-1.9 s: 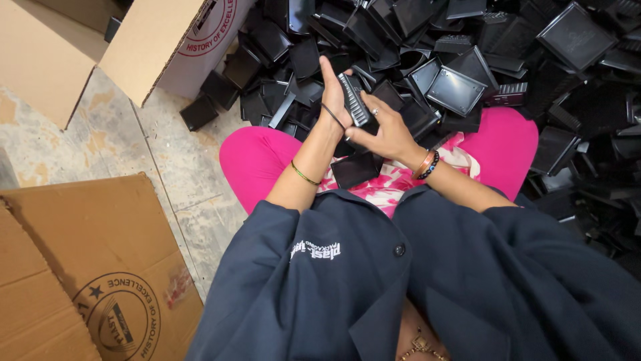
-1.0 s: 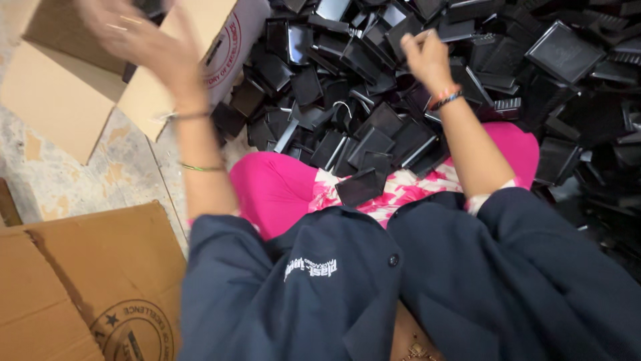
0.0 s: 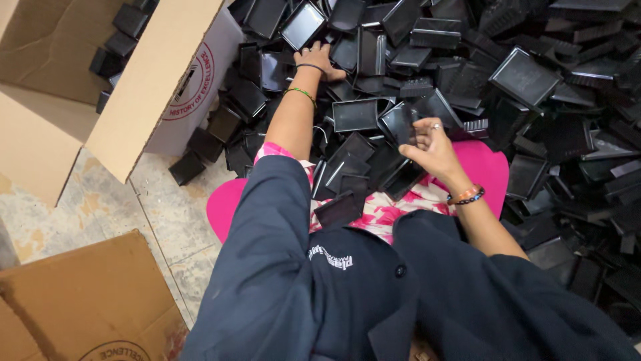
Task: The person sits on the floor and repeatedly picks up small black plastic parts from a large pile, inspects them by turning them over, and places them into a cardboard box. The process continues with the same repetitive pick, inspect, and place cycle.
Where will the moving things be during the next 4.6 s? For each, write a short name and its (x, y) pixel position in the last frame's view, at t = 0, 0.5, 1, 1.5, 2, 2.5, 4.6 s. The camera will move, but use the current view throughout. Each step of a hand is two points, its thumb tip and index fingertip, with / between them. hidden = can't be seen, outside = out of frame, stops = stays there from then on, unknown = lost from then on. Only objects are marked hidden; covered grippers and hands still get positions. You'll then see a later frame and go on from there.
black plastic case lid: (401, 124) (390, 130) (382, 127) (366, 180) (355, 156) (345, 160) hidden
black plastic case tray: hidden hidden (304, 109) (340, 193) (342, 152) (330, 164) hidden
left hand: (346, 76)/(330, 43) (348, 85)/(330, 77) (312, 130)/(310, 126) (304, 176)/(326, 185) (324, 139)/(358, 144) (311, 146)/(343, 148) (381, 156)/(362, 136)
right hand: (403, 148)/(417, 124) (394, 155)/(400, 135) (387, 143)/(389, 123) (368, 207)/(371, 178) (343, 183)/(354, 154) (343, 185)/(349, 158) (449, 125)/(448, 114)

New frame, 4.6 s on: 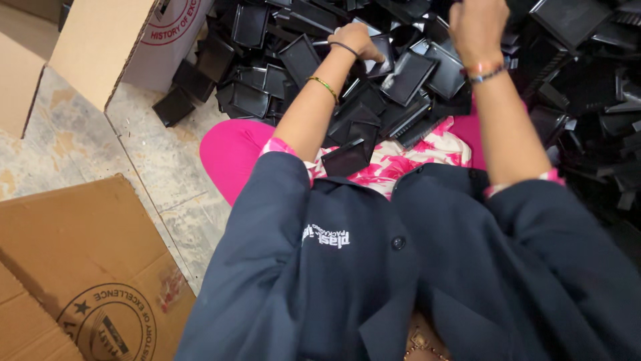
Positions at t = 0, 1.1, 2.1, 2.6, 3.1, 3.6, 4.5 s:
black plastic case tray: (377, 56) (344, 69) hidden hidden hidden hidden hidden
black ribbed plastic case half: hidden hidden hidden hidden outside (470, 18) (357, 58)
black plastic case tray: hidden hidden hidden hidden hidden (368, 23) (327, 72)
left hand: (381, 57)/(361, 35) (321, 43)/(347, 30) outside outside outside (387, 49)/(377, 16) (303, 44)/(325, 29)
right hand: (464, 12)/outside (352, 80)/(363, 48) (465, 33)/(476, 16) (490, 6)/outside (486, 10)/outside (457, 30)/outside (348, 81)/(357, 48)

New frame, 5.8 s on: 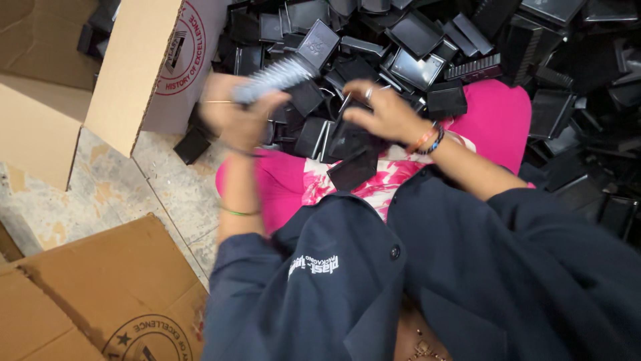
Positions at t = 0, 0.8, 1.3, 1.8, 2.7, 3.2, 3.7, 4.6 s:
black plastic case tray: hidden outside outside (324, 85) (333, 84) (154, 10) (97, 6) hidden
black plastic case lid: hidden (439, 66) (449, 50) (351, 80) (337, 81) (157, 8) (97, 6) hidden
black plastic case lid: hidden hidden hidden hidden hidden hidden outside (370, 69)
left hand: (276, 96)/(248, 91) outside outside (299, 67)/(325, 52) (337, 91)/(327, 80) (174, 16)/(144, 8) (330, 38)/(317, 20) (353, 91)/(337, 64)
right hand: (352, 111)/(352, 88) (441, 66)/(448, 45) (437, 78)/(459, 42) (352, 104)/(355, 71) (355, 106)/(362, 65) (372, 4)/outside outside (382, 82)/(379, 62)

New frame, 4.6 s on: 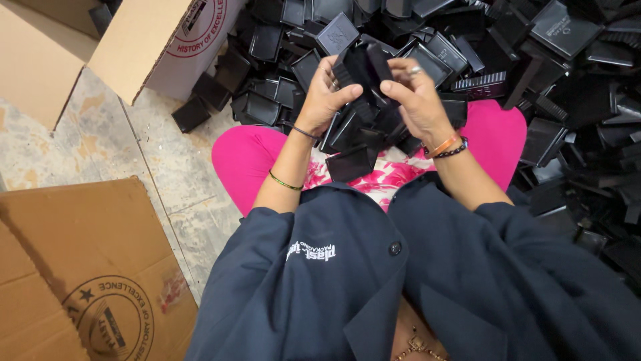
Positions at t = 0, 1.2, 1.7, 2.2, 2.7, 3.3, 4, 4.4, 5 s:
black plastic case lid: (379, 70) (361, 102) hidden hidden hidden hidden hidden hidden hidden
black ribbed plastic case half: (350, 82) (356, 99) hidden hidden hidden hidden hidden hidden hidden
black plastic case tray: hidden hidden (399, 114) (402, 115) (376, 101) (340, 86) stops
black ribbed plastic case half: hidden hidden hidden hidden hidden (357, 73) (356, 81) (353, 82) (349, 86)
left hand: (359, 88)/(347, 60) (341, 85)/(340, 67) outside (413, 126)/(394, 98) (381, 93)/(370, 91) (320, 56)/(357, 54) (329, 57)/(355, 56) (327, 57)/(351, 58) (321, 57)/(349, 60)
right hand: (388, 85)/(388, 65) (366, 115)/(366, 102) (468, 76)/(475, 60) (477, 81)/(469, 68) (484, 75)/(474, 59) (351, 91)/(361, 61) (359, 103)/(363, 77) (356, 106)/(360, 80) (344, 119)/(357, 78)

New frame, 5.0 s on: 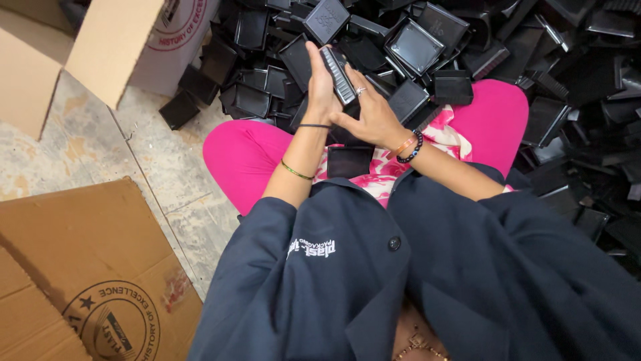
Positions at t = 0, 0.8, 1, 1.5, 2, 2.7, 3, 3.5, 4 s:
black plastic case tray: (408, 100) (408, 100) (411, 106) (351, 85) (355, 73) (351, 64) (348, 73) hidden hidden
black plastic case lid: hidden hidden hidden (413, 48) (373, 64) (361, 68) (353, 73) hidden hidden
black plastic case lid: hidden hidden hidden hidden hidden hidden hidden (336, 4) outside
black plastic case tray: hidden hidden hidden (311, 55) (311, 55) (311, 55) (311, 55) (311, 55) (330, 20)
left hand: (309, 45)/(339, 47) outside (413, 95)/(401, 68) (362, 76)/(347, 49) (346, 42)/(364, 39) (346, 53)/(347, 34) (357, 73)/(343, 47) unknown
right hand: (337, 111)/(349, 67) (461, 64)/(477, 53) (462, 75)/(482, 77) (418, 51)/(434, 29) (364, 89)/(379, 63) (357, 92)/(365, 58) (363, 95)/(363, 76) outside (374, 21)/outside

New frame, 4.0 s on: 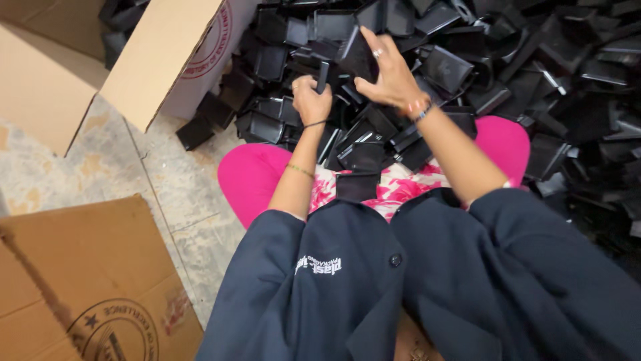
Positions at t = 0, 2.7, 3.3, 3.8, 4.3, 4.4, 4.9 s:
black plastic case tray: hidden (384, 160) (358, 131) (327, 123) (312, 126) (314, 128) (321, 124)
black plastic case lid: hidden hidden (397, 89) (340, 124) (327, 129) (324, 127) (324, 124)
left hand: (328, 82)/(316, 78) (389, 149)/(384, 137) (349, 135)/(348, 115) (313, 111)/(328, 98) (287, 111)/(310, 94) (291, 112)/(313, 96) (316, 128)/(313, 118)
right hand: (359, 80)/(363, 31) (402, 103)/(401, 83) (398, 98)/(401, 77) (333, 139)/(340, 118) (324, 144)/(330, 119) (320, 147)/(326, 121) (319, 153)/(326, 126)

